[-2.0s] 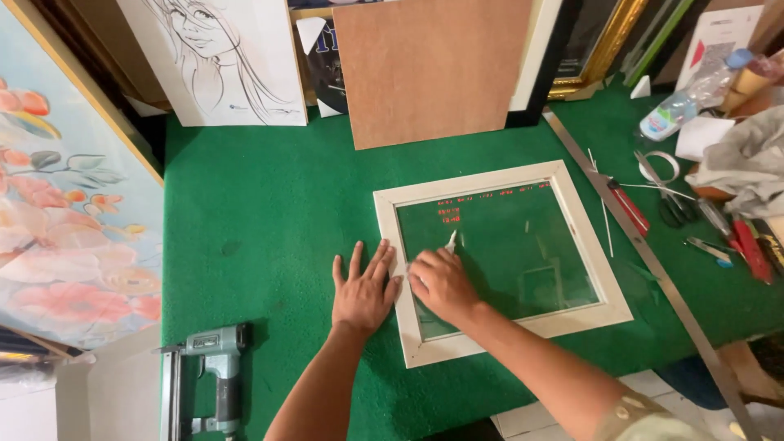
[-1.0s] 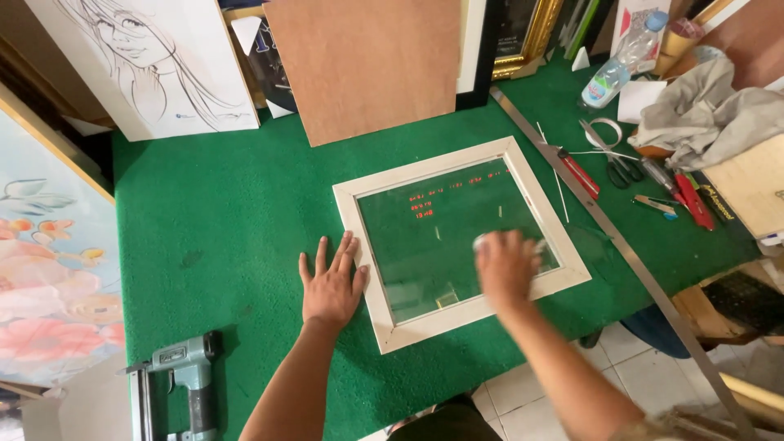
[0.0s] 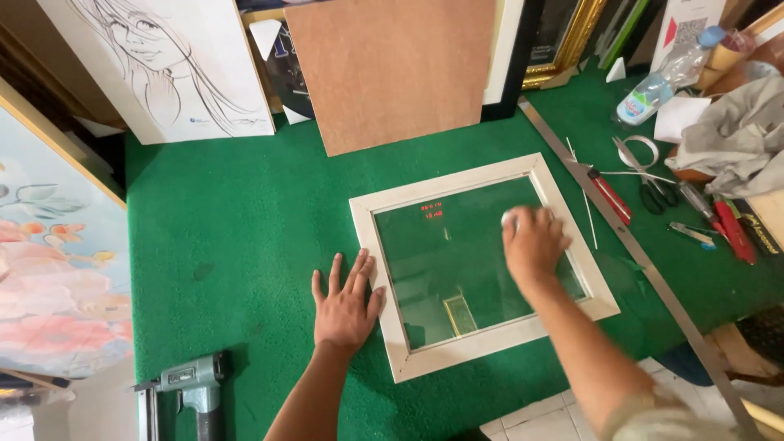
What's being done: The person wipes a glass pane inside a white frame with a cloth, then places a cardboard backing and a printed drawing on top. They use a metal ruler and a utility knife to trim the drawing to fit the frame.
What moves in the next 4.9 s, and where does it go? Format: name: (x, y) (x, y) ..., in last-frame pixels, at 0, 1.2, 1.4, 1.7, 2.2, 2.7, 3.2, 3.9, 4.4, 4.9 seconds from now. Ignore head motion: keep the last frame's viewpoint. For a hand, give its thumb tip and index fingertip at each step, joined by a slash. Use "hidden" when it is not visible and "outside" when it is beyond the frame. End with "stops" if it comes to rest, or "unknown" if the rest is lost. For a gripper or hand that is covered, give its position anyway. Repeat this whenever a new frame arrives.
small white wiping cloth: (510, 219) (410, 265) (464, 204) (421, 266) (445, 271) (493, 188) (400, 276) (492, 322) (536, 309) (536, 314)
right hand: (511, 224)/(517, 220) (408, 275)/(407, 266) (467, 208)/(471, 202) (421, 274)/(421, 268) (445, 277)/(446, 271) (492, 186)/(495, 186) (402, 287)/(400, 281) (492, 324)/(491, 329) (540, 304)/(539, 309) (540, 319)/(536, 318)

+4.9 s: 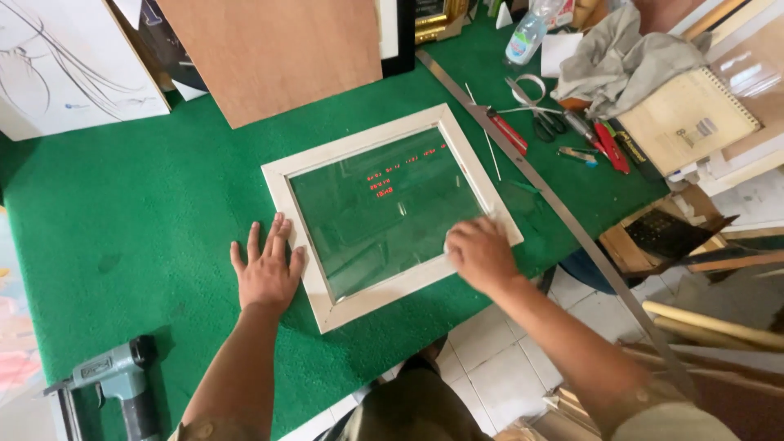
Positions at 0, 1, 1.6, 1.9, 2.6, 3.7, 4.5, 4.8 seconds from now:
small white wiping cloth: (451, 245) (391, 157) (326, 249) (372, 271) (557, 145) hidden (583, 139) (583, 139)
reddish-brown backing board: (279, 42) (279, 42) (279, 42) (279, 42) (279, 42) (286, 47) (404, 205) (391, 207)
left hand: (299, 251)/(288, 222) (296, 252)/(285, 223) (298, 251)/(286, 222) (300, 254)/(289, 225) (345, 200)/(342, 217) (322, 183)/(340, 175) (318, 248)/(318, 246) (347, 264)/(339, 256)
right hand: (454, 249)/(451, 250) (399, 176)/(389, 157) (339, 266)/(319, 260) (385, 282)/(367, 293) (552, 154)/(552, 154) (367, 25)/(368, 17) (476, 158)/(475, 150) (457, 168)/(459, 156)

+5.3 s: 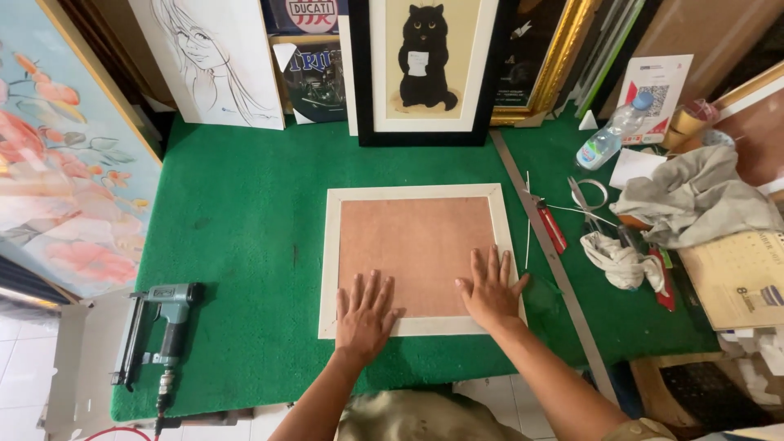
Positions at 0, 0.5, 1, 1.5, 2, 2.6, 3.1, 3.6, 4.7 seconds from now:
reddish-brown backing board: (416, 256) (346, 222) stops
paper drawing of a woman: (211, 56) (211, 56) (211, 56) (211, 56) (197, 36) outside outside (124, 121) (161, 64)
light tan plywood board: hidden hidden hidden hidden hidden (220, 105) (220, 105) outside (395, 137)
left hand: (395, 310)/(392, 279) (391, 293)/(383, 275) (220, 196)/(271, 215) (172, 144)/(208, 141) (244, 174)/(244, 174) (235, 174)/(235, 171) (162, 141)/(180, 135) (57, 174)/(39, 171) (184, 14)/outside
right hand: (461, 281)/(475, 253) (457, 258)/(459, 240) (346, 132)/(351, 164) (209, 12)/(211, 16) outside outside outside (204, 10)/(211, 20) (455, 129)/(447, 127)

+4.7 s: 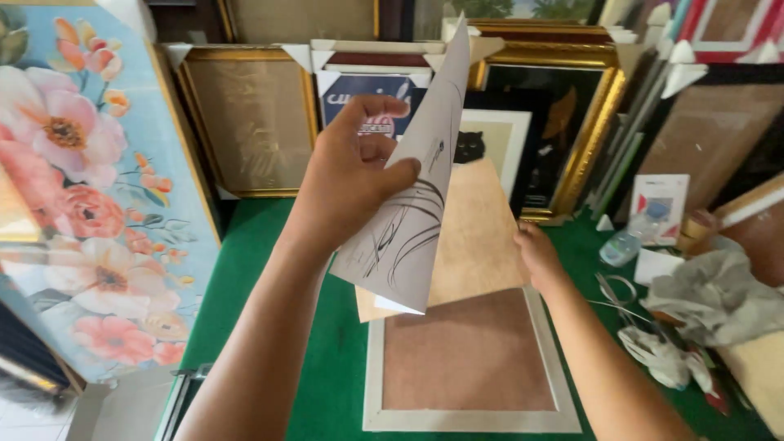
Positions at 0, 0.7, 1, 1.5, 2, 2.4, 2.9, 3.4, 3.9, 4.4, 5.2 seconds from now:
paper drawing of a woman: (416, 202) (488, 350) (476, 355) (472, 354) (471, 350) (480, 348) stops
light tan plywood board: (466, 239) (599, 387) stops
long metal ruler: (567, 291) (567, 291) (590, 374) (611, 387) (675, 407) (609, 333) (633, 243) (611, 414) outside outside outside
left hand: (412, 167)/(405, 117) (430, 343)/(419, 322) (413, 354)/(401, 332) (399, 351)/(397, 329) (403, 338)/(403, 318) (499, 315)/(499, 305) (595, 315)/(577, 336) (573, 400)/(530, 402) (400, 376)/(382, 372) (418, 373)/(392, 370) (411, 372)/(391, 369)
right hand: (512, 233)/(504, 231) (612, 392)/(593, 380) (610, 402)/(607, 380) (636, 417)/(638, 410) (691, 412)/outside (626, 322)/(618, 341) (684, 229)/(654, 237) (628, 431)/(647, 433) outside outside outside

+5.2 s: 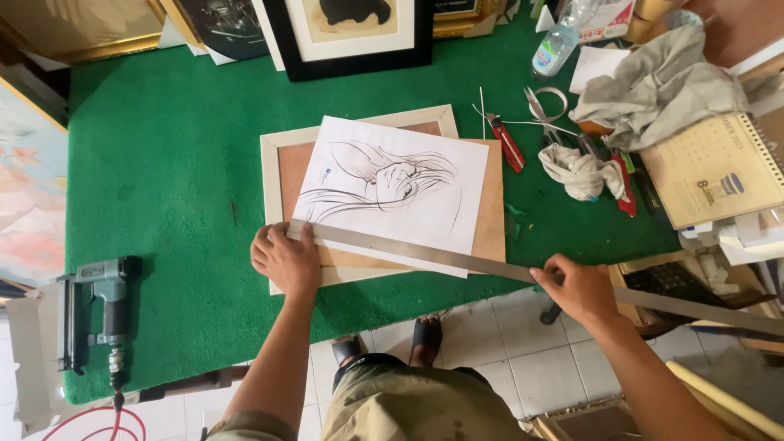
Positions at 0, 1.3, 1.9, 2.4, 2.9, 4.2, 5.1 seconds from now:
long metal ruler: (527, 274) (542, 277) (543, 275) (547, 275) (539, 271) stops
red utility knife: (508, 145) (504, 136) (528, 135) (489, 250) (487, 260) (477, 261) (540, 265)
right hand: (533, 273)/(548, 275) (519, 147)/(512, 139) (516, 137)/(526, 135) (491, 263)/(487, 241) (490, 271)/(491, 251) (484, 272)/(482, 253) (523, 288)/(546, 290)

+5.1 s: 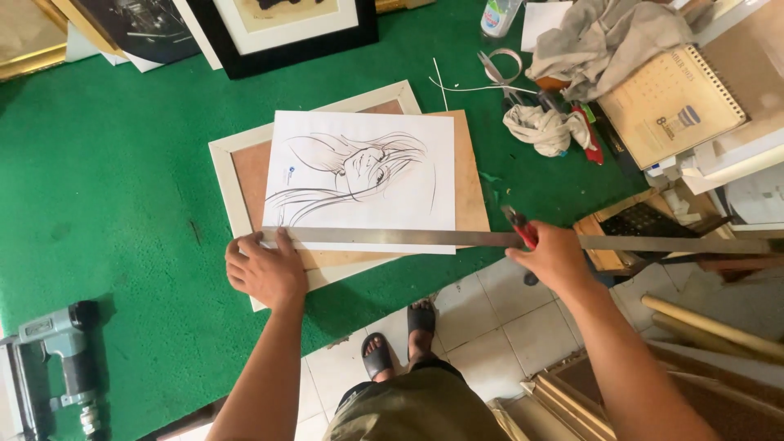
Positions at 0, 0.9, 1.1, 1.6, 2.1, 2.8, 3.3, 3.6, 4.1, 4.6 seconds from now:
paper drawing of a woman: (361, 178) (361, 178) (364, 183) (357, 184) (320, 226) stops
long metal ruler: (521, 240) (505, 226) (509, 223) (489, 159) (460, 179) (451, 191) (458, 191) (465, 189) (471, 189) (462, 180)
red utility knife: (523, 230) (529, 223) (529, 220) (508, 178) (470, 187) (456, 198) (453, 195) (457, 188) (450, 183) (444, 160)
left hand: (282, 233)/(259, 239) (360, 241)/(343, 228) (407, 247)/(391, 227) (409, 212)/(375, 174) (366, 255)/(328, 216) (257, 164)/(222, 169) (262, 164)/(223, 167) (263, 163)/(223, 168) stops
right hand: (510, 257)/(532, 254) (524, 235)/(524, 230) (527, 232)/(537, 229) (506, 185)/(512, 182) (468, 199)/(470, 182) (461, 205)/(444, 183) (455, 199)/(449, 187) (460, 195)/(457, 181) (443, 200)/(441, 175) (436, 173)/(450, 163)

